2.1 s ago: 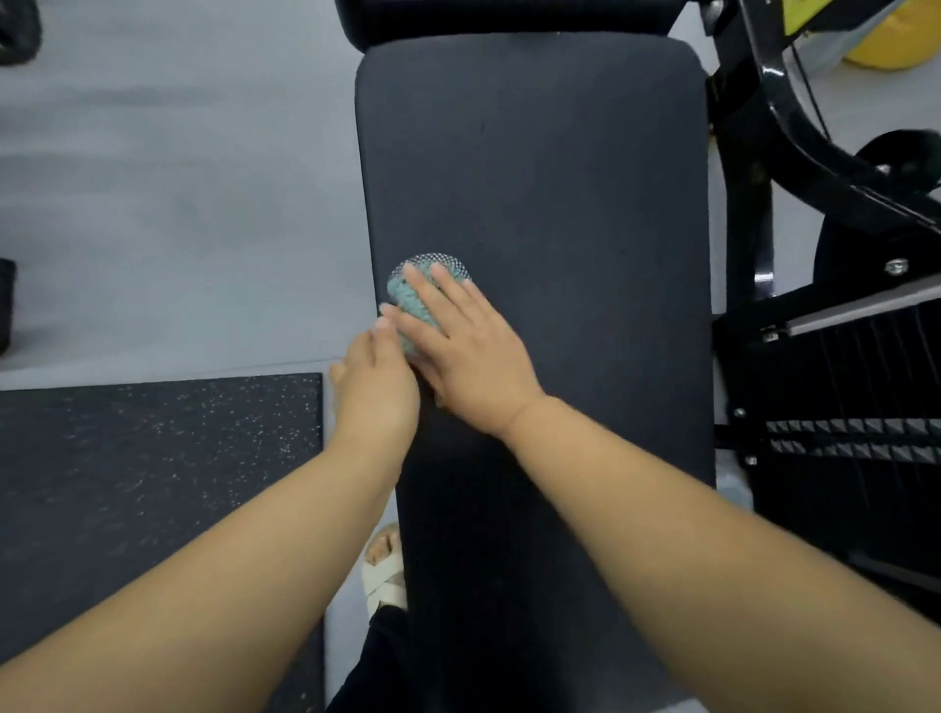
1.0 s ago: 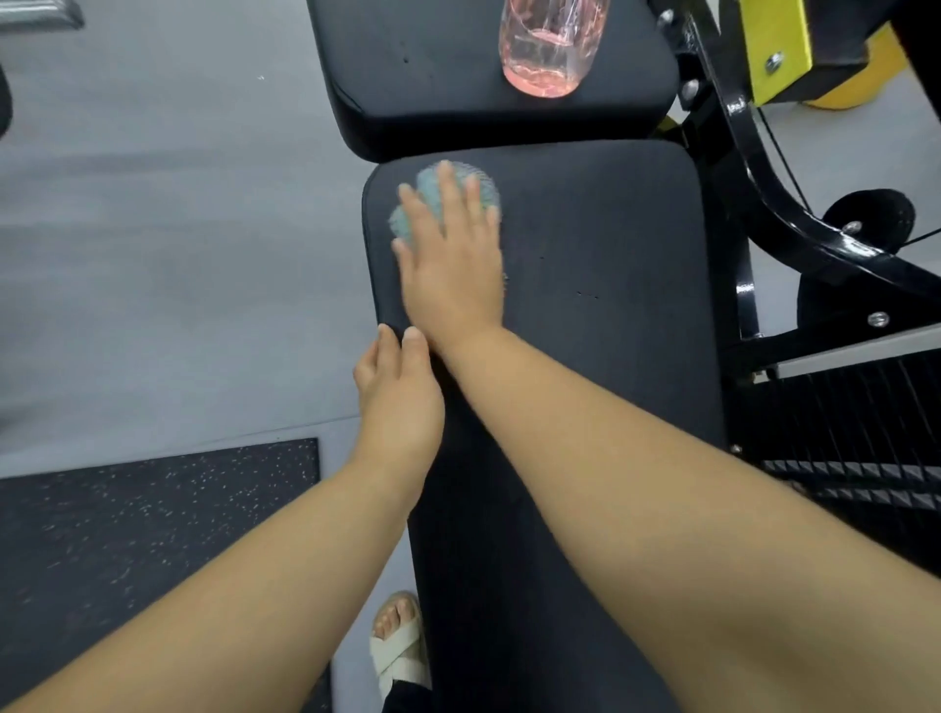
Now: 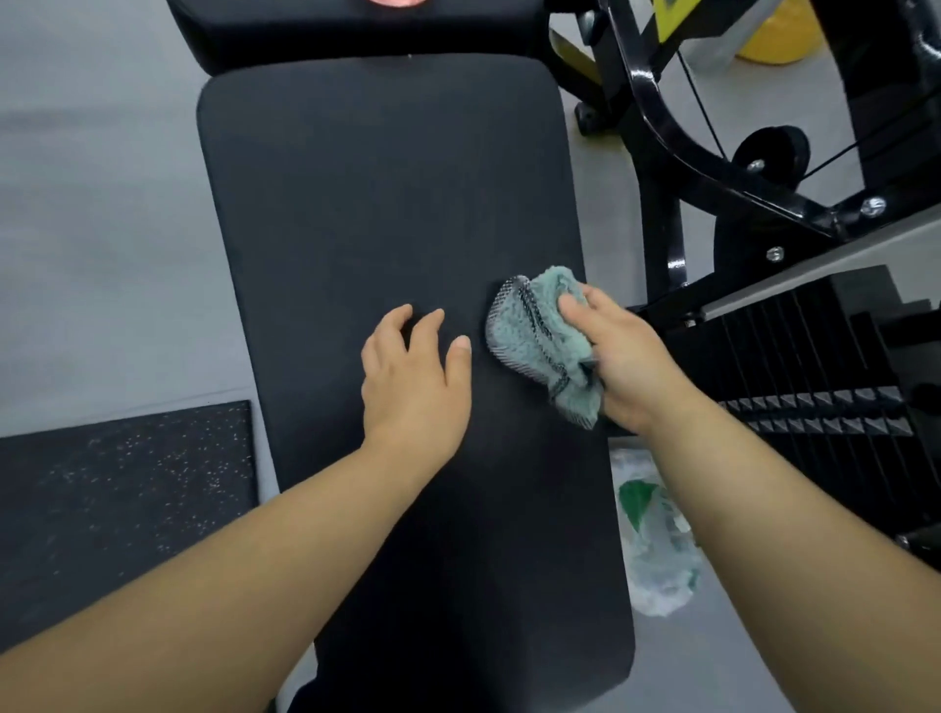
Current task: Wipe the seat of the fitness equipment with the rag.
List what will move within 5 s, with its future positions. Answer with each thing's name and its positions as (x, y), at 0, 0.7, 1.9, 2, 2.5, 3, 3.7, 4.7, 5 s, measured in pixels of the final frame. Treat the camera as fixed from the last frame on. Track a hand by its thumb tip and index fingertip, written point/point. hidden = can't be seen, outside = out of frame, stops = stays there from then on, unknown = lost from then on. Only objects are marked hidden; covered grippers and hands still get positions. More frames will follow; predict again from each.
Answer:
light teal cleaning rag: (544, 338) (524, 333) (544, 430) (556, 504) (591, 509) (394, 575) (411, 683) (370, 342) (497, 370)
left hand: (454, 334)/(433, 304) (438, 348)/(411, 309) (444, 410)/(421, 344) (449, 467)/(433, 400) (382, 539)/(350, 477) (325, 585)/(299, 521) (342, 585)/(307, 524) (229, 234)/(238, 215) (263, 209)/(282, 170)
right hand: (556, 298)/(540, 287) (513, 349)/(489, 322) (536, 465)/(518, 421) (553, 527)/(529, 487) (572, 530)/(578, 485) (349, 608)/(357, 549) (369, 712)/(384, 657) (315, 333)/(372, 313) (472, 371)/(508, 339)

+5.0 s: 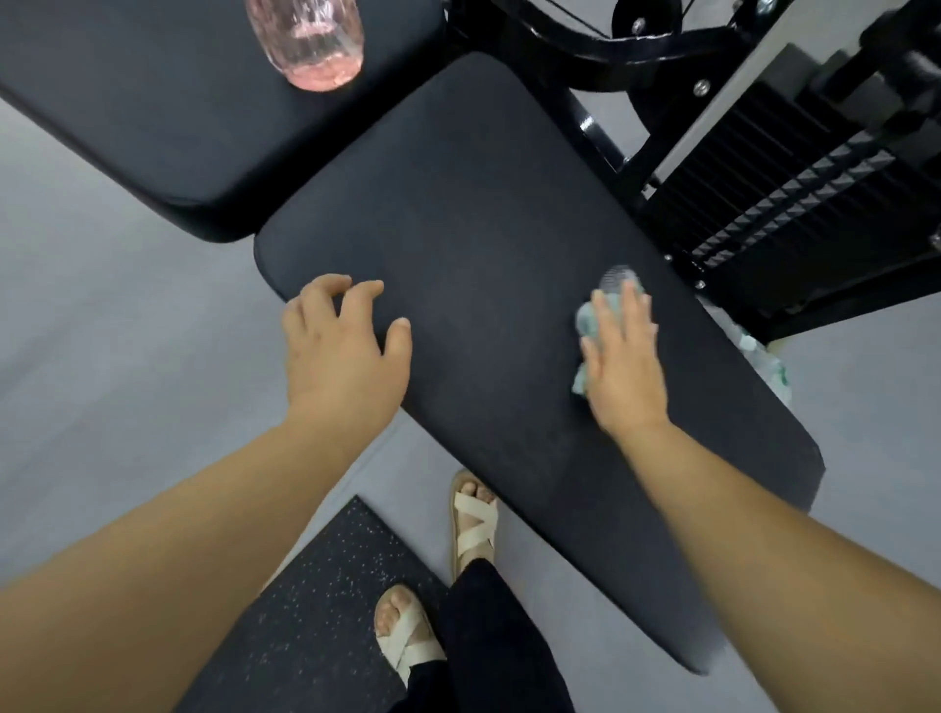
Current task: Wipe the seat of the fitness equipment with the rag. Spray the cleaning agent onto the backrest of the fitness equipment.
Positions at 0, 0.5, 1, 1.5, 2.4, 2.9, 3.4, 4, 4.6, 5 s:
light teal cleaning rag: (606, 316) (423, 235) (350, 147) (349, 160) (195, 122) (162, 142) (130, 152) (126, 172) (53, 127) (59, 45)
pink transparent spray bottle: (307, 32) (307, 32) (307, 32) (307, 32) (307, 32) (344, 22) (428, 232) (418, 79) (260, 84) outside
left hand: (394, 313)/(372, 274) (329, 187)/(319, 176) (295, 188)/(297, 185) (239, 152)/(259, 167) (162, 47)/(143, 38) (136, 74)/(133, 67) (116, 122)/(123, 120) (120, 110)/(130, 127) (37, 77)/(48, 90) (39, 10)/(55, 23)
right hand: (589, 330)/(594, 288) (429, 263)/(403, 224) (336, 172)/(329, 151) (339, 213)/(325, 199) outside outside (234, 96)/(248, 125) outside outside outside

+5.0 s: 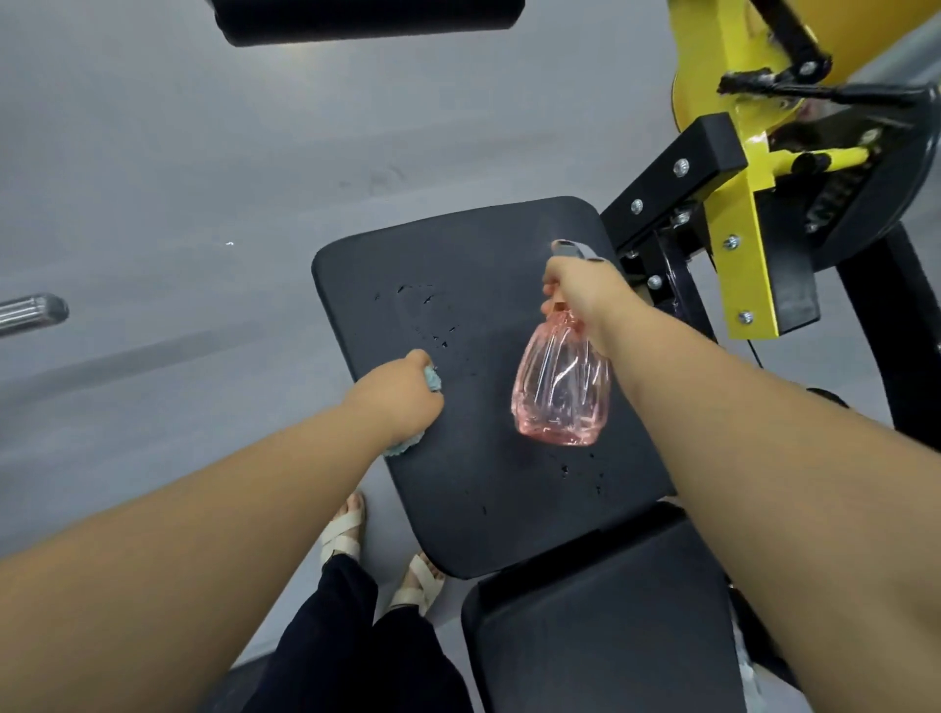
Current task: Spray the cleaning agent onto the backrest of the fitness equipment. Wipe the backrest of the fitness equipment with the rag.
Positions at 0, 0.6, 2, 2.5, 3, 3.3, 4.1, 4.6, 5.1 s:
light teal cleaning rag: (423, 400) (467, 403) (542, 512) (649, 415) (601, 337) (580, 359) (612, 367) (601, 407) (443, 496)
pink transparent spray bottle: (562, 370) (652, 493) (674, 553) (711, 427) (745, 330) (724, 303) stops
left hand: (429, 384)/(424, 364) (461, 409)/(463, 393) (581, 485)/(580, 456) (694, 470)/(697, 401) (633, 312)/(625, 282) (605, 331)/(594, 310) (631, 321)/(609, 312) (502, 426)/(488, 397) (411, 487)/(416, 438)
right hand: (548, 285)/(545, 281) (638, 401)/(626, 383) (673, 452)/(673, 450) (773, 325)/(747, 331) (753, 308)/(758, 310) (730, 282)/(750, 294) (666, 333)/(686, 315) (590, 417)/(599, 379) (433, 523)/(425, 493)

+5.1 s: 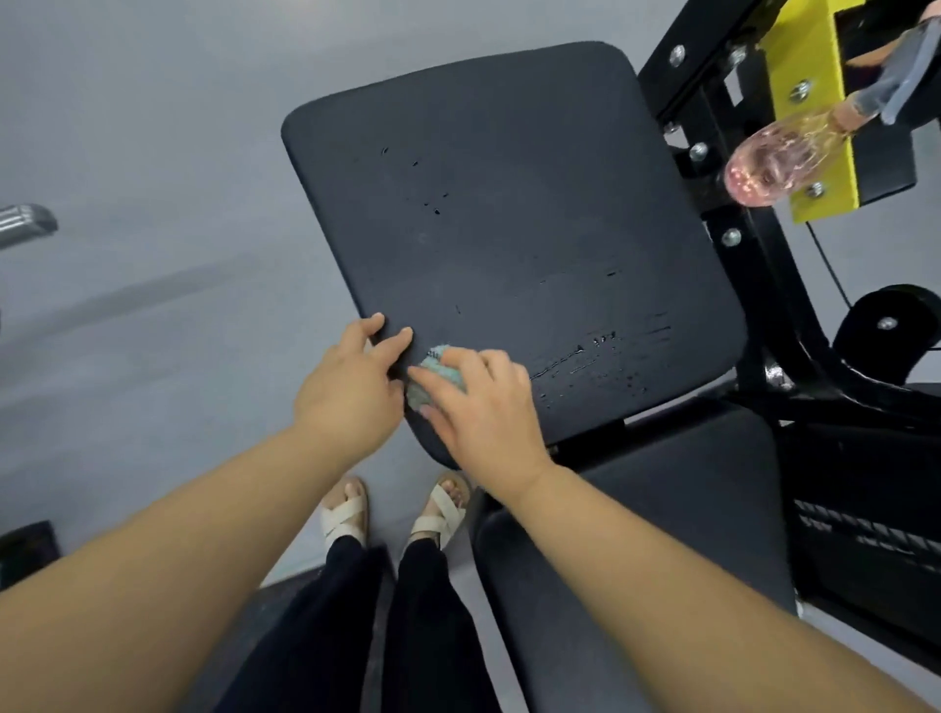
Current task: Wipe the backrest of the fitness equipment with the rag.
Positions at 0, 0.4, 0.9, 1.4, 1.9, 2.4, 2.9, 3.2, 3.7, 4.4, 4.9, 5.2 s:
light teal cleaning rag: (435, 378) (521, 330) (659, 328) (681, 289) (676, 247) (597, 246) (468, 305) (465, 243) (558, 185) (493, 211) (475, 157) (636, 117)
left hand: (398, 368)/(404, 316) (407, 380)/(402, 312) (452, 393)/(459, 333) (448, 350)/(451, 293) (441, 340)/(452, 296) (365, 308)/(388, 278) (350, 286)/(362, 242) (335, 264)/(368, 233) (366, 237)/(391, 212) (472, 190)/(470, 162) (446, 175)/(456, 160) (439, 174)/(448, 161)
right hand: (423, 405)/(416, 376) (511, 351)/(509, 333) (642, 343)/(640, 323) (670, 304)/(677, 277) (672, 271)/(664, 251) (591, 256)/(587, 252) (479, 311)/(474, 294) (460, 258)/(472, 228) (550, 202)/(567, 169) (501, 239)/(494, 210) (481, 188)/(484, 149) (641, 136)/(648, 106)

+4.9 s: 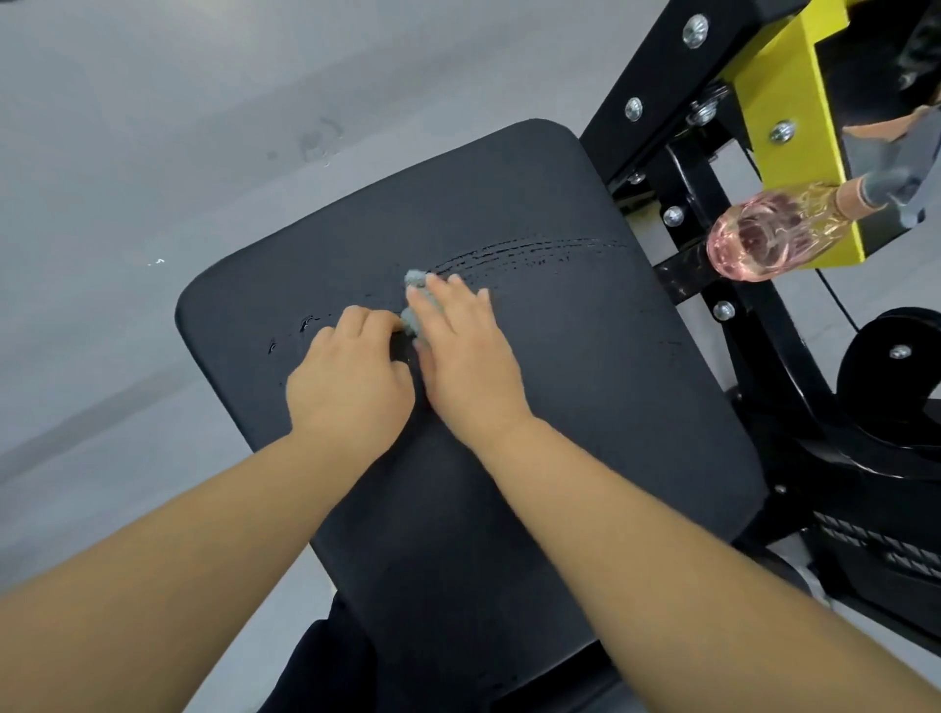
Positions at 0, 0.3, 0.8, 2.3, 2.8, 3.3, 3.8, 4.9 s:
light teal cleaning rag: (415, 303) (597, 211) (573, 188) (320, 316) (213, 376) (184, 317) (217, 376) (408, 469)
left hand: (381, 353)/(392, 320) (372, 353)/(382, 322) (350, 290)/(347, 260) (221, 289)/(232, 253) (209, 396)/(209, 327) (185, 409)/(195, 334) (195, 385)/(193, 344) (379, 476)/(405, 430)
right hand: (428, 338)/(423, 291) (607, 236)/(610, 195) (579, 210)/(573, 170) (344, 329)/(332, 299) (252, 406)/(219, 370) (208, 336)/(186, 299) (262, 424)/(231, 389) (418, 523)/(403, 477)

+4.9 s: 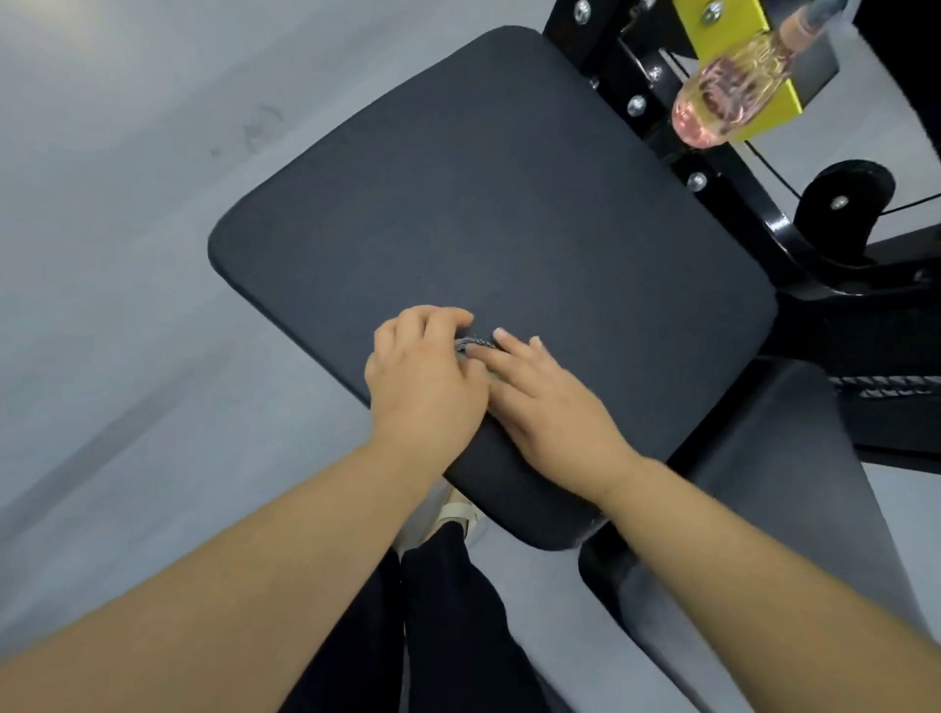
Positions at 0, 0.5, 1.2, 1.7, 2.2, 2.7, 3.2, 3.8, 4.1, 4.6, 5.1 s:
light teal cleaning rag: (473, 348) (551, 349) (733, 298) (733, 287) (752, 292) (742, 291) (655, 200) (591, 130) (629, 173) (593, 128) (541, 72)
left hand: (456, 348)/(465, 309) (531, 363)/(508, 302) (642, 350)/(629, 309) (640, 359)/(631, 302) (635, 292)/(601, 210) (591, 252)/(565, 159) (579, 235)/(536, 139) (575, 233)/(537, 135) (545, 190)/(531, 130) (428, 177)/(392, 100) (427, 177)/(393, 100)
right hand: (496, 391)/(469, 359) (562, 378)/(542, 351) (736, 325)/(732, 291) (730, 316)/(742, 276) (763, 254)/(746, 284) (754, 238)/(740, 261) (663, 153)/(659, 180) (597, 107)/(595, 105) (633, 117)/(634, 136) (592, 87)/(600, 93) (534, 13)/(538, 55)

